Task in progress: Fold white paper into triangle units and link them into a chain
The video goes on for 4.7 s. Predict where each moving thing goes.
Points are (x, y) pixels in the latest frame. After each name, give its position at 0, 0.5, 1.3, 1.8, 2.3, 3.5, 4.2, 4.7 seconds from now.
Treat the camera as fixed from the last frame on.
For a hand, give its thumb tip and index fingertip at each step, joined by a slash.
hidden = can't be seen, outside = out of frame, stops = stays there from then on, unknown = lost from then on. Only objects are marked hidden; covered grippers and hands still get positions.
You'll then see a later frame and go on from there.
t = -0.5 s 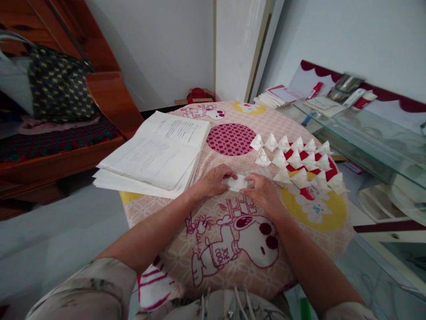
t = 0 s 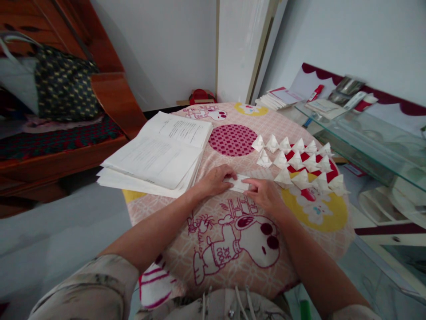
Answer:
left hand: (230, 184)/(234, 179) (229, 185)/(235, 180) (233, 188)/(240, 173) (234, 185)/(241, 182) (230, 180)/(234, 186) (228, 191)/(235, 195) (234, 184)/(233, 182) (233, 184)/(232, 183)
right hand: (246, 192)/(241, 183) (251, 198)/(243, 202) (253, 181)/(248, 182) (252, 174)/(252, 185) (250, 180)/(254, 187) (244, 197)/(239, 202) (247, 203)/(243, 210) (246, 202)/(243, 209)

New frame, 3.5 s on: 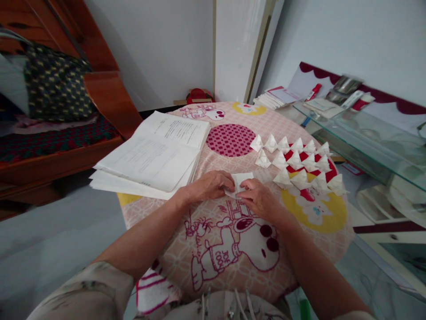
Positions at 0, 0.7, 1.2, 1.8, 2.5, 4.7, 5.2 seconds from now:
left hand: (226, 192)/(234, 196) (233, 185)/(232, 183) stops
right hand: (243, 197)/(238, 203) (246, 204)/(242, 211) stops

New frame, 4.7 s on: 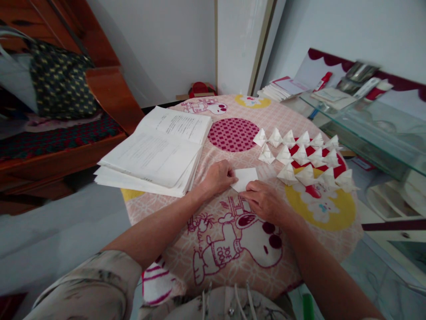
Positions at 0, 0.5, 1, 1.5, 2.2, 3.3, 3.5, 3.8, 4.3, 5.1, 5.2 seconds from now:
left hand: (234, 178)/(232, 180) (234, 178)/(232, 180) (234, 178)/(233, 180) (233, 178)/(233, 177) (220, 176)/(231, 163) (230, 180)/(238, 180) (230, 181)/(238, 181) (232, 181)/(239, 182) (234, 194)/(236, 197) (230, 202)/(235, 205) (230, 202)/(235, 205)
right hand: (246, 198)/(244, 205) (246, 198)/(246, 205) (243, 199)/(241, 203) (242, 199)/(243, 204) (242, 199)/(244, 205) (248, 197)/(248, 201) (253, 193)/(247, 194) (255, 191)/(251, 196) (250, 194)/(250, 199) (244, 183)/(244, 191) (244, 183)/(244, 191)

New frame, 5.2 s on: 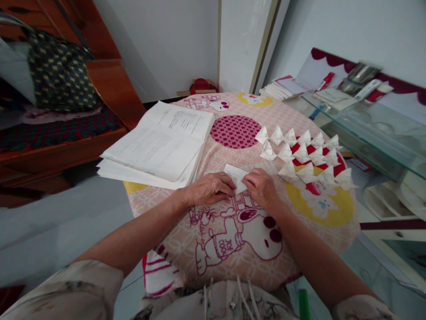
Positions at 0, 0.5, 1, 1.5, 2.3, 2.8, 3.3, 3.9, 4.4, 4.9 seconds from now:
right hand: (245, 180)/(245, 187) (244, 180)/(244, 187) (247, 178)/(247, 183) (246, 177)/(246, 184) (246, 177)/(246, 184) (247, 187)/(245, 189) (252, 186)/(249, 186) (252, 184)/(250, 183) (248, 175)/(244, 172) (249, 176)/(246, 173)

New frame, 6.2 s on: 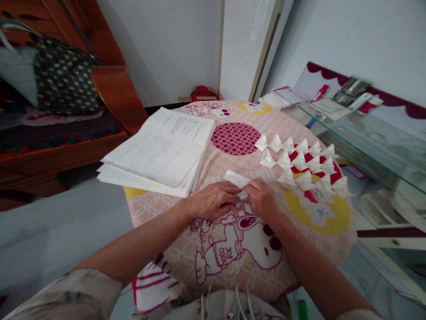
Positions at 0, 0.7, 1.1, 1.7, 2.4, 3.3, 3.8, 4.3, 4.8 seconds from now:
small folded white paper: (240, 183) (241, 182) (241, 183) (240, 182) (241, 182) (242, 185) (242, 187) (248, 175) (242, 176)
left hand: (235, 207)/(241, 206) (233, 207)/(236, 204) (233, 207)/(237, 204) (235, 208)/(237, 206) (233, 207)/(239, 199) (232, 206)/(237, 195) (234, 204)/(232, 188) (234, 180)/(232, 186) (249, 194)/(245, 195)
right hand: (248, 190)/(243, 196) (245, 192)/(243, 200) (250, 192)/(243, 195) (247, 193)/(237, 193) (247, 199)/(240, 204) (251, 193)/(242, 195) unknown

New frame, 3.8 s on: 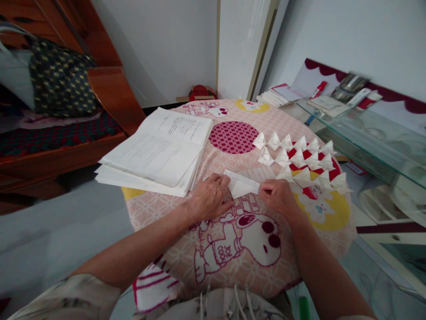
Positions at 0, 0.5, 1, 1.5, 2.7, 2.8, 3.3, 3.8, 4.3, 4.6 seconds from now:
small folded white paper: (240, 185) (246, 173) (240, 175) (238, 193) (240, 199) stops
left hand: (233, 202)/(231, 187) (232, 179)/(230, 184) (247, 192)/(244, 194) (230, 184)/(232, 175) (231, 199)/(234, 199) (231, 200)/(234, 199) (230, 199)/(232, 202) (227, 203)/(227, 205) (227, 201)/(229, 202) (228, 199)/(231, 199)

